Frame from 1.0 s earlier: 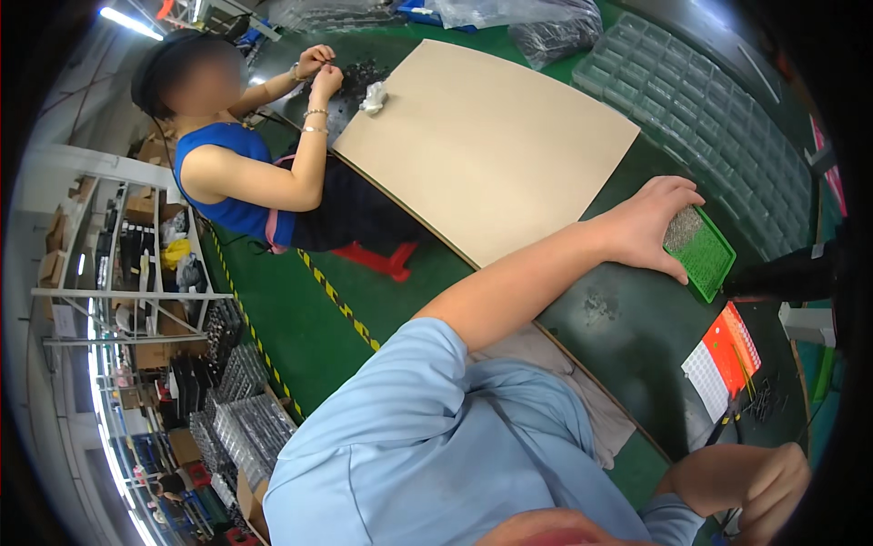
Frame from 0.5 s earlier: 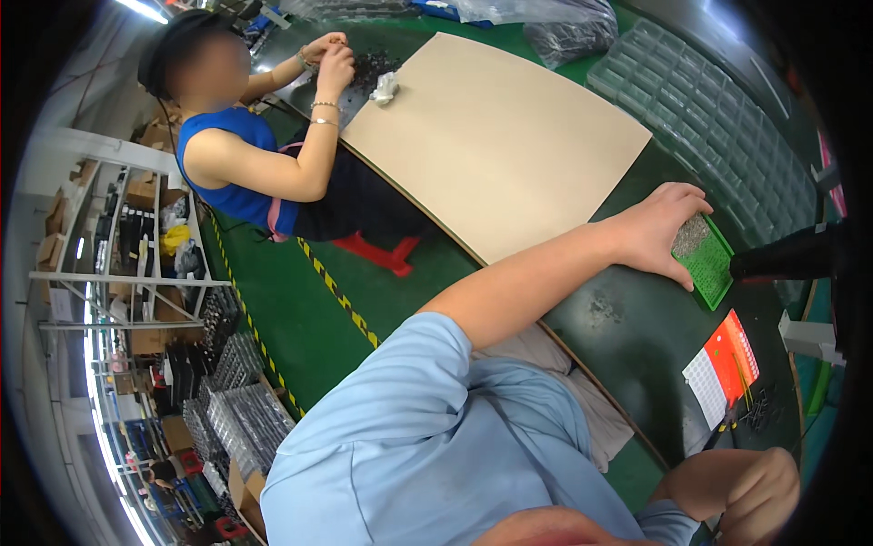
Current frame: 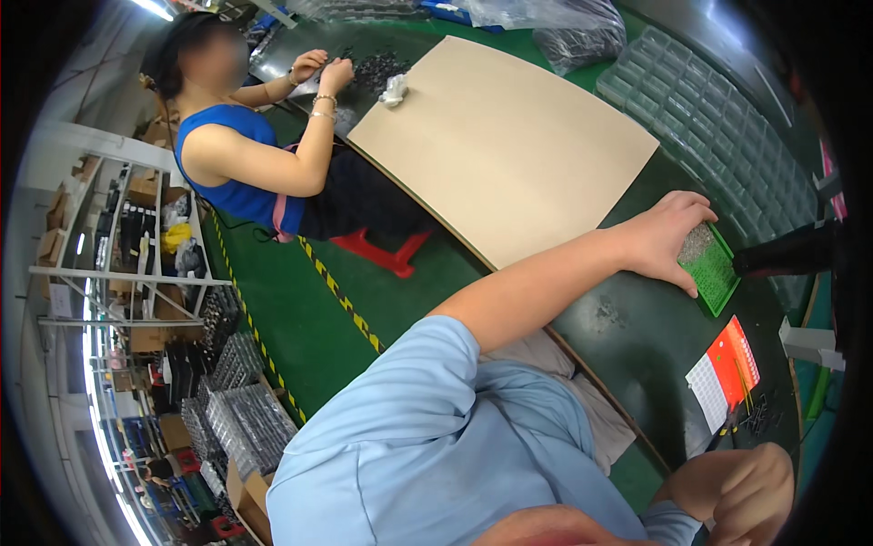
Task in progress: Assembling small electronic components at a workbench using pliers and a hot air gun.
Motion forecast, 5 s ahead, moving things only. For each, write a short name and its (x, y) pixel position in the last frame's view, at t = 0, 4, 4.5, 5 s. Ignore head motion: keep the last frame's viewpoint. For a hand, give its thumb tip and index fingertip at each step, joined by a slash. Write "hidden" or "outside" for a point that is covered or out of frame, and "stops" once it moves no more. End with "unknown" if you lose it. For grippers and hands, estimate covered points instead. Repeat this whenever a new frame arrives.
left hand: (687, 295)/(712, 221) (682, 285)/(703, 213) (682, 288)/(703, 218) (686, 256)/(705, 211)

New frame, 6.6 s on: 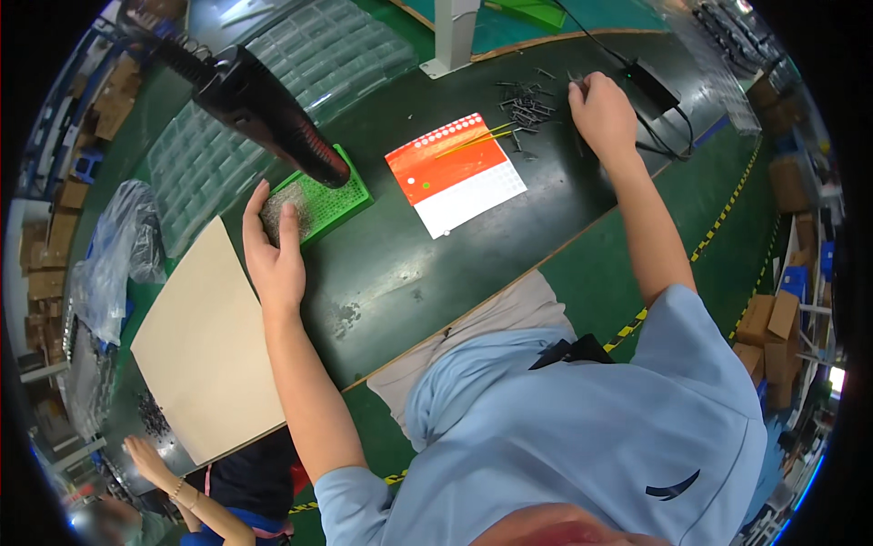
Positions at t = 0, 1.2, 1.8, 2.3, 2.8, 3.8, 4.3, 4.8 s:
right hand: (573, 85)/(587, 89) (424, 96)/(430, 91) (430, 91)/(418, 87) (428, 91)/(420, 87) (412, 101)/(401, 98) (453, 18)/outside (774, 173)/(801, 149) (352, 5)/outside

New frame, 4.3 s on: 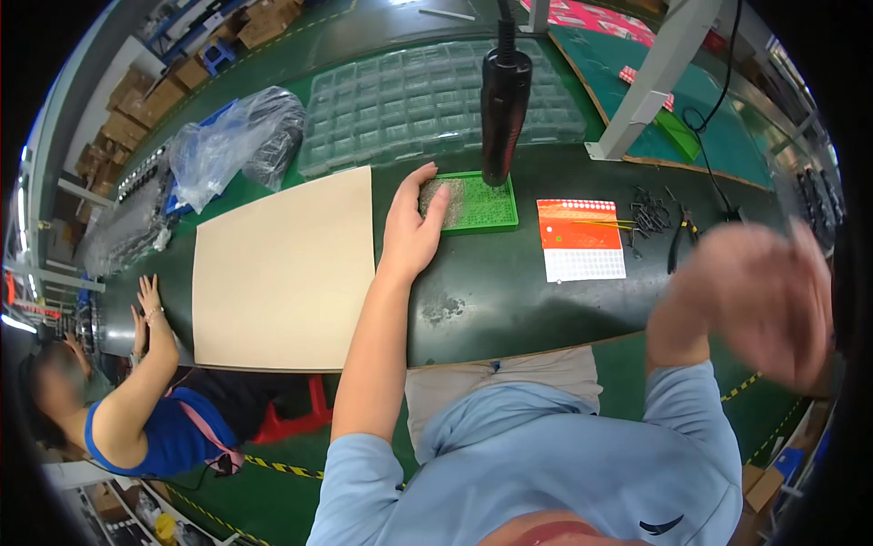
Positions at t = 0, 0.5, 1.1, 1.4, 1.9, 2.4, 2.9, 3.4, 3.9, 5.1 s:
translucent glue stick: (446, 15) (446, 15) (446, 15) (442, 16) (438, 18) (407, 39) (586, 131) (547, 196) (531, 193) (508, 185)
left hand: (439, 191)/(427, 170) (450, 193)/(432, 169) (459, 210)/(435, 179) (461, 219)/(437, 181) (460, 218)/(436, 182) (426, 190)/(407, 169) (403, 188)/(408, 187) (445, 219)/(465, 204) (413, 214)/(426, 199) (422, 199)/(437, 186)
right hand: (789, 295)/(808, 284) (548, 65)/(543, 54) (482, 34)/(483, 22) (467, 29)/(468, 16) (464, 26)/(465, 21) (487, 37)/(482, 31) (654, 139)/(636, 146) (636, 161)/(618, 165) (628, 175)/(591, 169) (629, 192)/(612, 167)

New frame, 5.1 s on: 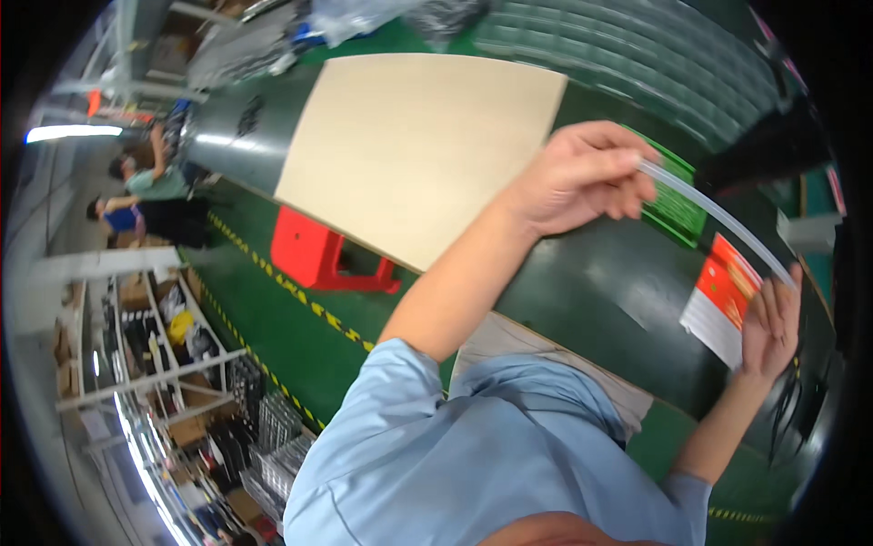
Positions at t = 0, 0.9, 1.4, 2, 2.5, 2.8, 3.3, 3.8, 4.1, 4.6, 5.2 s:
translucent glue stick: (720, 213) (737, 232) (724, 235) (727, 248) (731, 259) (728, 266) (719, 273) (733, 250) (734, 251) (716, 276) (733, 271)
left hand: (628, 157)/(650, 153) (664, 179)/(675, 176) (615, 183)/(634, 173) (608, 204)/(635, 186) (652, 232)/(675, 229) (660, 258)/(688, 254) (660, 267)/(688, 267) (675, 257)/(701, 259) (678, 261)/(708, 268) (659, 263)/(689, 261) (652, 269)/(675, 275)
right hand: (789, 302)/(792, 264) (798, 304)/(804, 280) (795, 293)/(787, 266) (799, 283)/(773, 251) (797, 284)/(784, 254) (796, 272)/(783, 270) (795, 259)/(782, 276) (803, 248)/(775, 231) (800, 244)/(781, 228) (780, 257)/(758, 258) (738, 273)/(726, 252)

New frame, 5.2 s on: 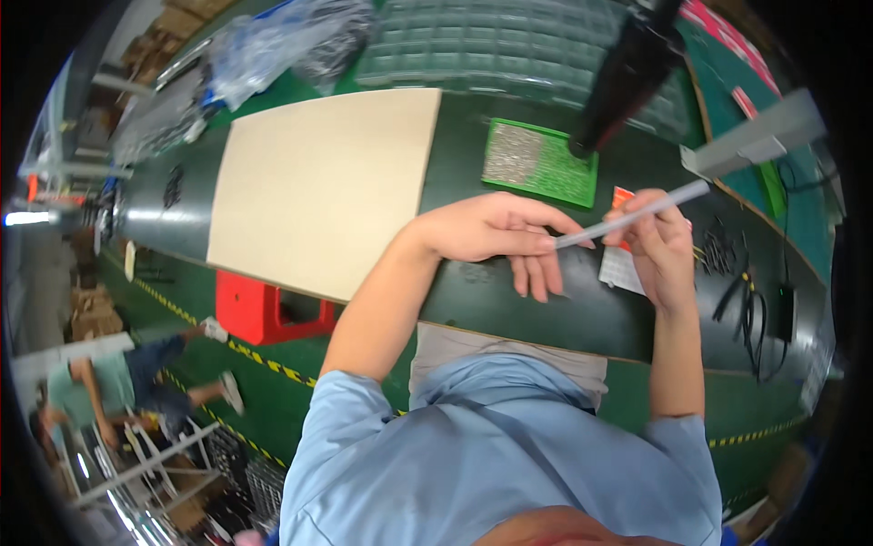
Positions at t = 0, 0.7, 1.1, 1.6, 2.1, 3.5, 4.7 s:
translucent glue stick: (632, 216) (606, 211) (612, 215) (706, 183) (690, 168) (674, 163) (674, 163)
bunch of small black screws: (718, 251) (718, 251) (718, 251) (718, 251) (718, 251) (726, 269) (717, 269)
left hand: (552, 241)/(582, 240) (541, 266)/(554, 276) (553, 272)/(567, 283) (572, 274)/(581, 280) (556, 266)/(565, 267) (658, 274)/(679, 242) (645, 263)/(656, 254)
right hand: (645, 217)/(628, 203) (601, 249)/(583, 241) (594, 259)/(584, 256) (689, 176)/(675, 181) (688, 171)/(676, 167) (698, 266)/(719, 234) (709, 233)/(714, 248)

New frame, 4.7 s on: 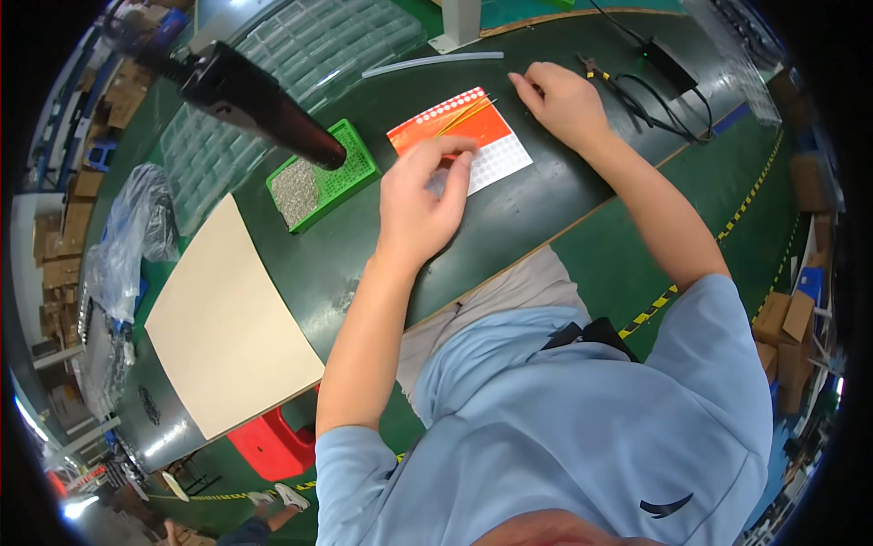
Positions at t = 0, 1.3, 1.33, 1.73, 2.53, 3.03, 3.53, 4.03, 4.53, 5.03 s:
bunch of small black screws: (543, 96) (413, 165) (414, 165) (432, 181) (409, 177) (427, 188) (399, 186) (397, 185) (417, 196) (369, 188)
left hand: (465, 161)/(470, 144) (400, 142)/(432, 142) (400, 142)/(433, 143) (434, 146)/(465, 165) (425, 140)/(454, 152) (437, 144)/(472, 164) (420, 139)/(439, 156) (439, 132)/(455, 149) (444, 125)/(474, 143) (400, 93)/(430, 122)
right hand: (515, 77)/(534, 83) (544, 138)/(544, 116) (546, 137)/(544, 118) (532, 127)/(529, 114) (501, 134)/(498, 118) (486, 153)/(478, 133) (550, 139)/(554, 130) (566, 135)/(568, 128) (479, 140)/(472, 127) (473, 65)/(468, 54)

